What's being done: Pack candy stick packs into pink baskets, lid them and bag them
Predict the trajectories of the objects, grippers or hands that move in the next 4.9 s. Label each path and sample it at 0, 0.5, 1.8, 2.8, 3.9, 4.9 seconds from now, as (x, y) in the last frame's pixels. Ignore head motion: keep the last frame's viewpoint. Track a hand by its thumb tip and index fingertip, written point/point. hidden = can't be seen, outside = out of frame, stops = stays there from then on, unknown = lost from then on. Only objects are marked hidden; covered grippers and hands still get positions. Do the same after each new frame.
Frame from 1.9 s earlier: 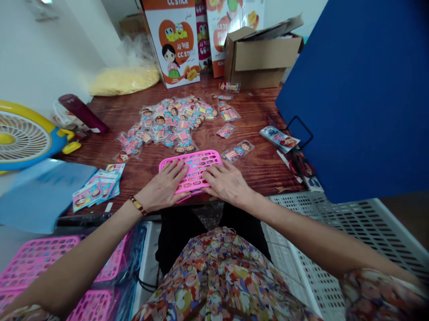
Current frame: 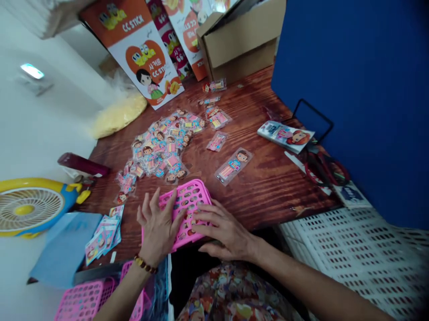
left hand: (183, 211)/(176, 192) (183, 207)/(176, 188) (177, 192)/(177, 195) (179, 191)/(180, 194) (181, 215)/(187, 192) (190, 212)/(186, 188)
right hand: (202, 240)/(193, 226) (200, 193)/(199, 181) (201, 191)/(200, 193) (203, 190)/(197, 189) (201, 185)/(190, 178) (209, 197)/(206, 181)

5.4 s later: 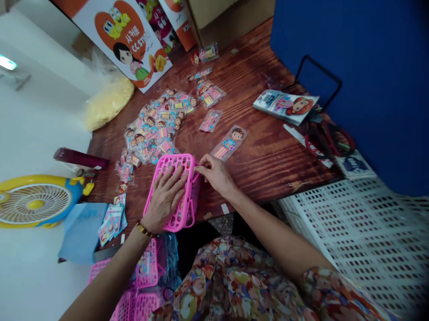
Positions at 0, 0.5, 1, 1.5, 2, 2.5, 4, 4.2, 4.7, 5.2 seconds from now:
pink lidded basket of candy packs: (172, 192) (173, 192) (172, 188) (173, 189) (170, 181) (169, 183) (161, 180) (163, 182) (165, 178) (164, 208)
left hand: (183, 190)/(188, 172) (183, 191)/(190, 172) (189, 194)/(191, 172) (188, 194)/(191, 173) (183, 177)/(180, 161) (183, 177)/(180, 161) unknown
right hand: (194, 167)/(200, 168) (192, 189)/(196, 178) (193, 184)/(196, 176) (187, 153)/(193, 159) (192, 162)/(193, 163) (182, 208)/(184, 205) (181, 181)/(171, 168) (172, 180)/(172, 171) (167, 176)/(168, 160) (180, 196)/(158, 184)

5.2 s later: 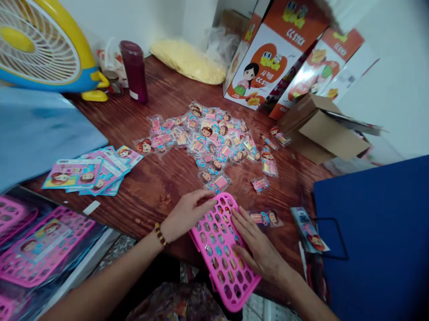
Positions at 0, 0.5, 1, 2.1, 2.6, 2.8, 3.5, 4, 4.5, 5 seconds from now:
pink lidded basket of candy packs: (225, 251) (228, 232) (231, 235) (232, 241) (234, 248) (233, 243) (219, 232) (225, 231) (225, 238) (232, 235)
left hand: (214, 203)/(216, 199) (223, 193)/(228, 194) (239, 191)/(232, 200) (231, 202)/(233, 194) (239, 235)/(240, 217) (238, 235)/(240, 217) (227, 219)/(229, 196) (216, 189)/(215, 180) (221, 198)/(228, 185) (220, 215)/(230, 195)
right hand: (236, 244)/(231, 217) (235, 239)/(237, 209) (238, 238)/(244, 207) (249, 224)/(242, 215) (230, 184)/(224, 197) (219, 186)/(216, 196) (231, 243)/(237, 215) (253, 236)/(254, 211) (251, 241)/(243, 232) (248, 240)/(245, 230)

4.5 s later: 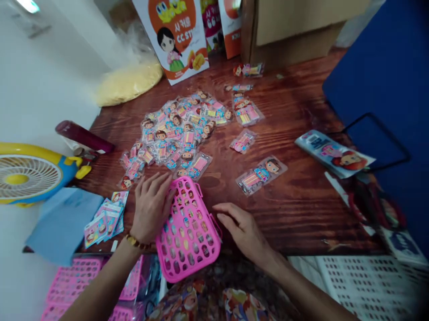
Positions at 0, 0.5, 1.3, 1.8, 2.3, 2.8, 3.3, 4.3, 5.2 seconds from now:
left hand: (175, 194)/(176, 178) (183, 209)/(181, 186) (188, 217)/(182, 191) (196, 215)/(191, 189) (192, 213)/(187, 189) (190, 212)/(185, 189) (195, 213)/(185, 190) (194, 213)/(185, 189) (200, 214)/(186, 188)
right hand: (218, 218)/(210, 213) (214, 218)/(205, 211) (204, 220)/(194, 218) (207, 217)/(205, 212) (229, 227)/(222, 220) (223, 251)/(215, 242) (218, 236)/(219, 247) (215, 236)/(213, 231) (213, 234)/(220, 232)

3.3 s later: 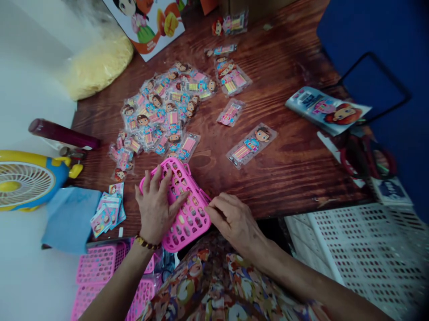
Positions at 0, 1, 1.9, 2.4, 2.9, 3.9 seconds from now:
right hand: (207, 208)/(210, 218) (204, 208)/(203, 204) (203, 207)/(211, 205) (194, 191)/(196, 190) (196, 188)/(197, 185) (175, 177)/(175, 158)

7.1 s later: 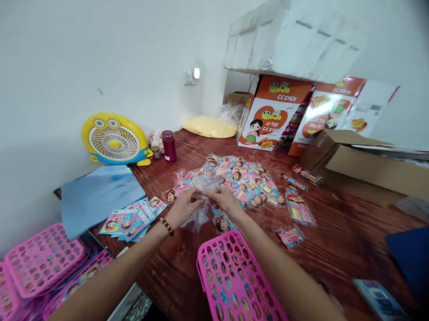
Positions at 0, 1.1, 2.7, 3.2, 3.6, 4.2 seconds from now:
clear plastic bag: (202, 202) (219, 199) (236, 198) (234, 195) (233, 190) (226, 202)
left hand: (204, 200)/(202, 195) (201, 194)/(207, 195) (220, 201)/(235, 183) (216, 191)/(224, 175) (205, 200)/(217, 191) (203, 213)/(215, 202)
right hand: (204, 192)/(212, 197) (238, 196)/(237, 204) (231, 205)/(228, 201) (237, 205)/(231, 193) (236, 211)/(224, 197) (248, 209)/(253, 205)

